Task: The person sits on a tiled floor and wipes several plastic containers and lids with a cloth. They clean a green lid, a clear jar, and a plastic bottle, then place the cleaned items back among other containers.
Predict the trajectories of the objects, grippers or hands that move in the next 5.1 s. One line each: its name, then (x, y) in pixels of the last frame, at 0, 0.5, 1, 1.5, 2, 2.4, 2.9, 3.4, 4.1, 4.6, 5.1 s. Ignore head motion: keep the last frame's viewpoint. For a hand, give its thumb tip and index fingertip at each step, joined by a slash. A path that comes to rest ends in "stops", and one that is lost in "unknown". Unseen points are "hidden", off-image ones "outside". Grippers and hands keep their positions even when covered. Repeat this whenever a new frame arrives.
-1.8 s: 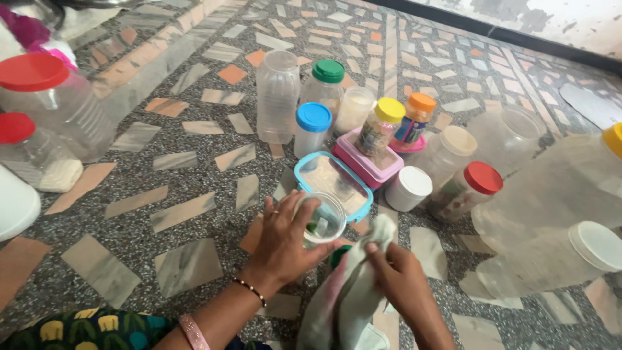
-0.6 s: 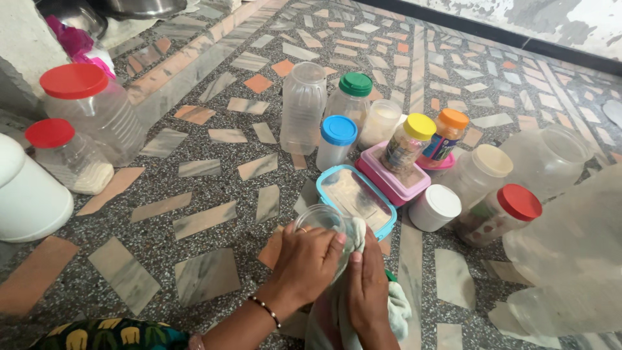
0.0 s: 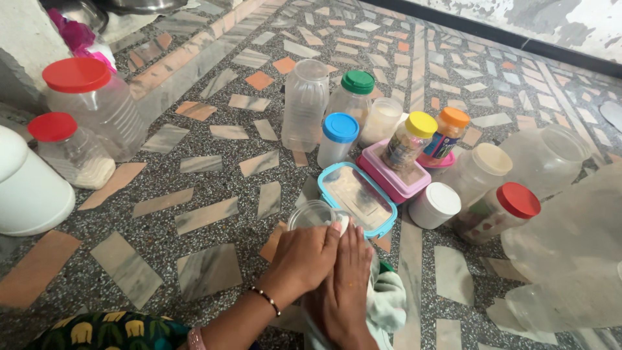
clear plastic jar with green label: (315, 228) (329, 243) (334, 230) (356, 237) (355, 235) (363, 237) (370, 241) (350, 248) (311, 238) (318, 246) (303, 237)
pale cloth with pink stripe: (374, 303) (341, 306) (354, 290) (366, 307) (330, 289) (361, 308) (339, 317) (340, 324) (357, 306) (329, 301) (315, 296)
left hand: (339, 223)/(329, 247) (335, 220)/(322, 250) (326, 211)/(320, 239) (321, 200)/(325, 235) (322, 215)/(333, 241) (317, 207)/(336, 235) (333, 213)/(342, 245) (321, 203)/(306, 237) (324, 222)/(304, 233) (327, 282)/(323, 271) (324, 224)/(309, 212)
right hand: (333, 261)/(346, 230) (370, 262)/(377, 240) (326, 272)/(346, 239) (425, 253)/(407, 241) (321, 273)/(342, 243) (423, 269)/(427, 247) (394, 277)/(369, 263) (399, 254)/(377, 245) (414, 247)/(395, 242) (354, 256)/(356, 232) (323, 269)/(333, 241)

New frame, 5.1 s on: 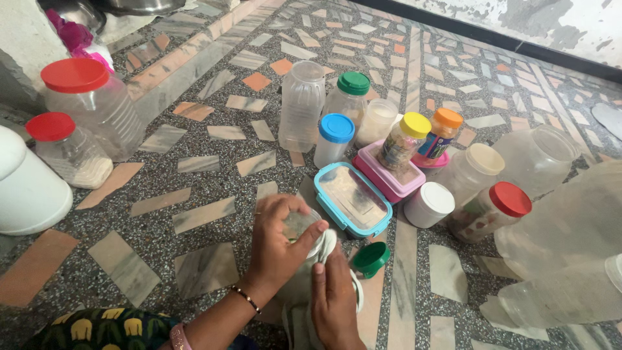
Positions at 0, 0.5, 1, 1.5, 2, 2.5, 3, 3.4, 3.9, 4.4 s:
clear plastic jar with green label: (299, 233) (297, 244) (303, 258) (310, 268) (322, 269) (328, 271) (323, 270) (328, 274) (328, 269) (332, 269)
pale cloth with pink stripe: (311, 292) (312, 298) (332, 330) (332, 327) (334, 329) (338, 330) (339, 330) (341, 338) stops
left hand: (320, 221)/(305, 209) (319, 274)/(318, 192) (345, 315)/(355, 215) (335, 329)/(332, 206) (356, 323)/(358, 218) (346, 328)/(363, 244) (354, 318)/(355, 241) (357, 325)/(355, 246) (356, 315)/(359, 244) (353, 322)/(355, 242)
right hand: (319, 265)/(329, 239) (331, 257)/(325, 238) (352, 252)/(351, 233) (357, 277)/(339, 259) (374, 268)/(380, 262) (379, 268)/(388, 273) (373, 262)/(376, 253) (378, 270)/(382, 267) (377, 264)/(382, 257) (376, 265)/(383, 261)

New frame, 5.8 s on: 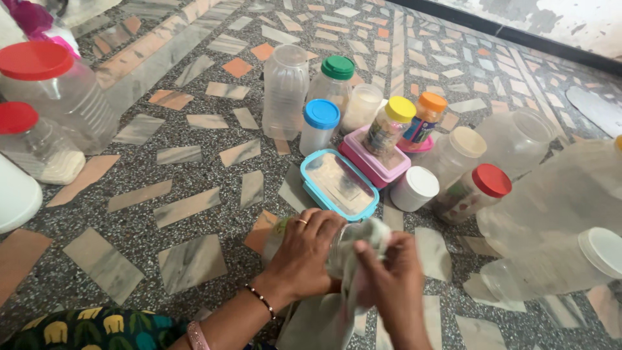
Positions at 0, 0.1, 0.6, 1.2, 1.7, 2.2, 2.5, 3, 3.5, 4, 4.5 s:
clear plastic jar with green label: (313, 248) (304, 248) (320, 257) (317, 251) (325, 258) (311, 244) (320, 233) (332, 268) (312, 250) (330, 238) (303, 211)
pale cloth with pink stripe: (340, 297) (339, 313) (330, 328) (302, 318) (324, 329) (334, 299) hidden (392, 327) hidden (350, 318) (338, 308)
left hand: (351, 278)/(344, 220) (351, 281)/(349, 225) (344, 299)/(353, 239) (341, 289)/(348, 227) (350, 295)/(356, 240) (345, 272)/(339, 209) (344, 233)/(316, 176) (329, 247)/(330, 190) (315, 209)/(305, 182) (288, 184)/(274, 171) (300, 190)/(263, 165)
right hand: (362, 241)/(374, 239) (351, 247)/(357, 246) (349, 283)/(352, 287) (338, 281)/(342, 262) (367, 305)/(352, 284) (388, 270)/(377, 230) (344, 266)/(356, 221) (383, 230)/(358, 212) (349, 251)/(353, 218) (390, 237)/(369, 236) (363, 250)/(344, 261)

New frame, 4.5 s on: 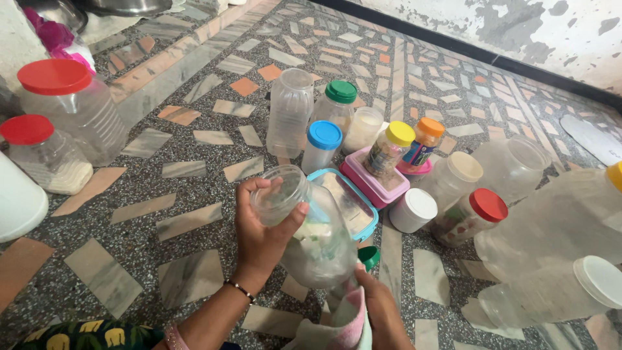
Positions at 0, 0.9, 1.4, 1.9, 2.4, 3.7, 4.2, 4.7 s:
clear plastic jar with green label: (309, 228) (329, 256) (317, 263) (307, 258) stops
pale cloth with pink stripe: (340, 326) (351, 326) (351, 326) (351, 326) (359, 336) (359, 301) (366, 305) (357, 306)
green lid with handle: (368, 257) (385, 245) (385, 242) (379, 278) (348, 285) (357, 279) (360, 275) (359, 271)
left hand: (305, 208)/(270, 183) (348, 281)/(332, 219) (341, 268)/(323, 210) (366, 275)/(364, 230) (339, 266)/(343, 256) (385, 283)/(384, 273) (380, 274)/(382, 264) (382, 279)/(385, 268)
right hand: (363, 269)/(344, 279) (382, 258)/(394, 260) (421, 241)/(368, 258) (416, 273)/(363, 295) (384, 293)/(386, 287) (398, 287)/(407, 279) (384, 288)/(392, 273) (395, 287)/(402, 273)

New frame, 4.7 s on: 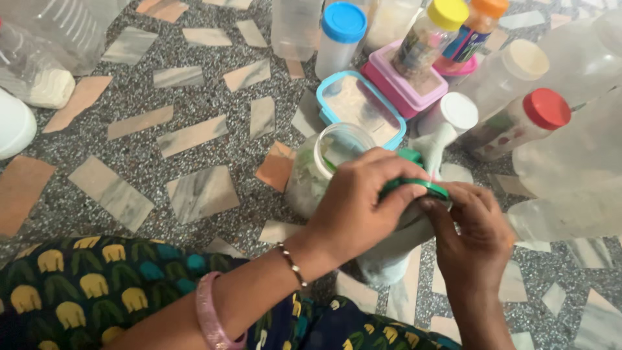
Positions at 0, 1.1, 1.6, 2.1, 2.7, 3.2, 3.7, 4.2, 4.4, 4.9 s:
pale cloth with pink stripe: (406, 226) (412, 242) (400, 251) (403, 242) (395, 247) (409, 246) (393, 250) (402, 248) (391, 255) (386, 255)
green lid with handle: (410, 177) (407, 188) (408, 188) (400, 181) (399, 191) (407, 193) (423, 187) (415, 192) (429, 191) (411, 172)
left hand: (417, 192)/(421, 180) (405, 206)/(425, 157) (412, 214)/(422, 158) (408, 204)/(404, 147) (402, 204)/(402, 153) (401, 201)/(401, 154) (403, 199)/(404, 149) (400, 203)/(421, 171) (403, 199)/(419, 165) (411, 187)/(410, 142)
right hand: (426, 202)/(437, 186) (413, 217)/(422, 204) (431, 213)/(432, 213) (417, 216)/(425, 198) (430, 209)/(423, 194) (449, 200)/(442, 189) (444, 207)/(437, 194) (449, 206)/(443, 175) (436, 208)/(433, 191) (380, 212)/(431, 149)

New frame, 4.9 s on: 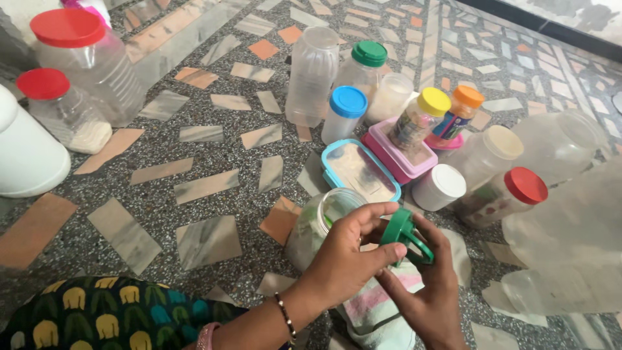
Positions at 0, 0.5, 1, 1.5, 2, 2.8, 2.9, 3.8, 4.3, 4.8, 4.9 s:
clear plastic jar with green label: (321, 226) (335, 232) (332, 243) (336, 246) (336, 247) (338, 248) (338, 249) (337, 246) (339, 249) stops
green lid with handle: (402, 236) (402, 230) (395, 242) (397, 249) (399, 252) (400, 255) (401, 258) (399, 250) (401, 259) (395, 257) (398, 264)
left hand: (402, 250)/(402, 209) (349, 261)/(332, 177) (383, 291)/(360, 195) (392, 294)/(373, 209) (391, 294)/(376, 212) (386, 301)/(378, 215) (389, 303)/(381, 218) (385, 293)/(375, 212) (389, 304)/(382, 213) stops
right hand: (375, 272)/(420, 216) (385, 258)/(410, 214) (385, 273)/(403, 227) (390, 286)/(402, 228) (380, 283)/(413, 225) (407, 298)/(429, 282) (409, 296)/(436, 254) (398, 291)/(406, 294) (397, 279)/(411, 235) (408, 296)/(422, 285) (406, 303)/(422, 295)

